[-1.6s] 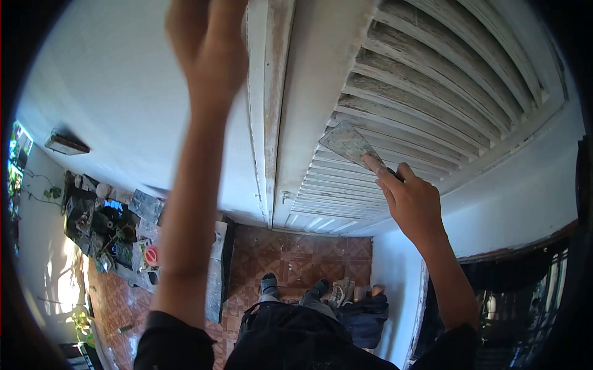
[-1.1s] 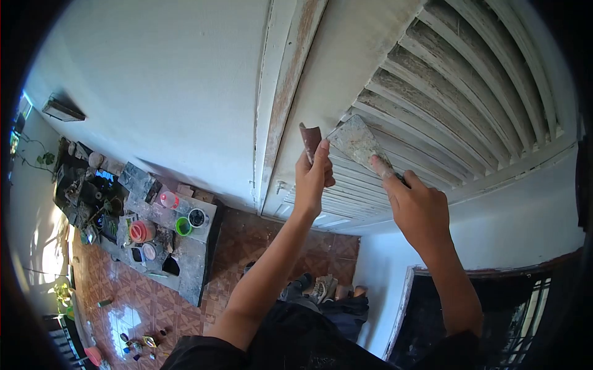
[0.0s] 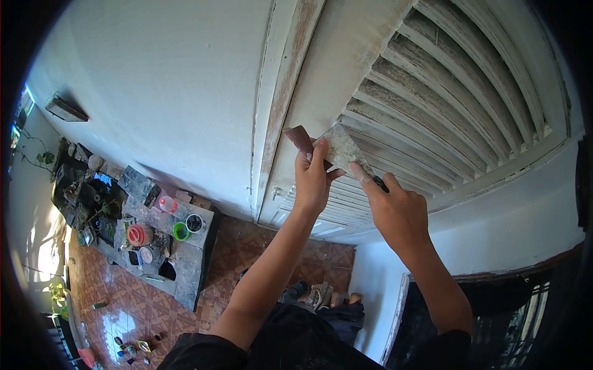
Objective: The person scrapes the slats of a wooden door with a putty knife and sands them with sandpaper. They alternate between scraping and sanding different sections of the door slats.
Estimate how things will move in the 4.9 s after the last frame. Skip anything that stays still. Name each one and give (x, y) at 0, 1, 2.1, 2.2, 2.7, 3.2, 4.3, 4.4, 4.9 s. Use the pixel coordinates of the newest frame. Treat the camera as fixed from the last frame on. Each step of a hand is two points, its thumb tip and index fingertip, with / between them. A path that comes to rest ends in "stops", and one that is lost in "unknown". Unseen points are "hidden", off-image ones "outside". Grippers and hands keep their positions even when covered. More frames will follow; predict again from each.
folded brown sandpaper: (300, 140) (305, 138) (309, 135) (309, 134) (307, 133) (304, 135) (307, 131) (306, 130) (306, 125)
right hand: (378, 194)/(359, 166) (379, 198)/(364, 169) (372, 197)/(364, 175) (375, 198)/(362, 171) (372, 197)/(358, 169) (373, 199)/(360, 171) (359, 196)/(357, 167) (361, 197)/(356, 168) (355, 192)/(355, 166)

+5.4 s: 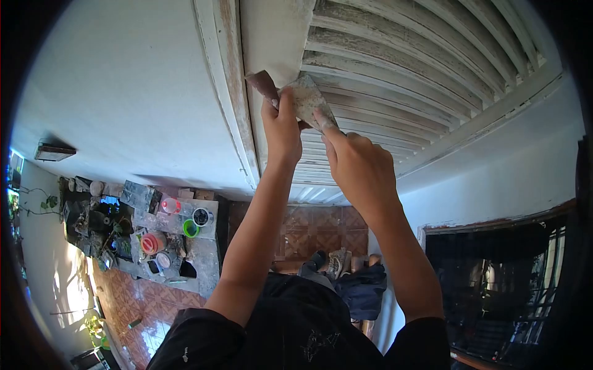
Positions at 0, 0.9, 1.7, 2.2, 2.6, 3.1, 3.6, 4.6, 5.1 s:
metal putty knife with black handle: (317, 111) (319, 117) (322, 117) (321, 112) (322, 119) (319, 115) (321, 110) (331, 103) (331, 105)
left hand: (288, 92)/(292, 88) (292, 93)/(297, 86) (296, 94)/(298, 92) (290, 91)/(295, 91) (292, 96)/(298, 96) (292, 91)/(297, 88) (292, 88)/(297, 84) (300, 92)/(301, 86) (301, 92)/(298, 84)
right hand: (331, 142)/(325, 119) (339, 152)/(329, 123) (345, 147)/(332, 119) (335, 141)/(328, 118) (333, 151)/(329, 126) (332, 151)/(328, 125) (342, 137)/(331, 115) (356, 122)/(341, 105) (361, 126)/(340, 107)

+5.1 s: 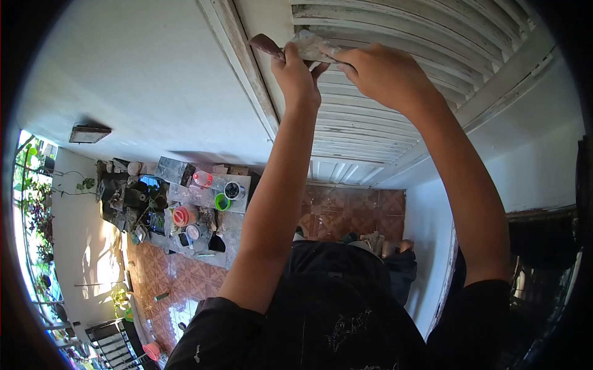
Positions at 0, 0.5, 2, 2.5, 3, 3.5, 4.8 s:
metal putty knife with black handle: (324, 51) (319, 72) (310, 80) (313, 77) (320, 71) (328, 76) (322, 81)
folded brown sandpaper: (267, 46) (270, 44) (269, 40) (269, 35) (271, 32) (278, 40) (274, 45)
left hand: (294, 43)/(294, 39) (290, 45)/(298, 47) (292, 42)/(295, 46) (292, 39)/(297, 43) (294, 35)/(299, 41) (302, 41)/(307, 45) (295, 47)/(302, 52)
right hand: (355, 66)/(333, 51) (332, 96)/(333, 63) (317, 88)/(320, 71) (320, 81)/(326, 61) (329, 76)/(330, 57) (339, 81)/(338, 61) (328, 90)/(333, 69)

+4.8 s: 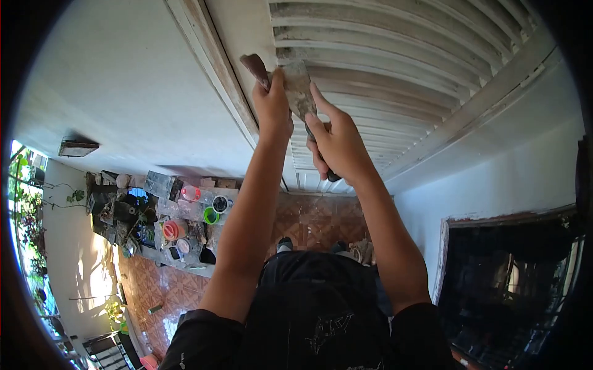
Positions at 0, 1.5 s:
metal putty knife with black handle: (304, 106) (328, 84)
folded brown sandpaper: (256, 68) (280, 76)
left hand: (277, 70)/(284, 74) (296, 68)/(308, 73)
right hand: (309, 119)/(315, 93) (346, 104)/(332, 79)

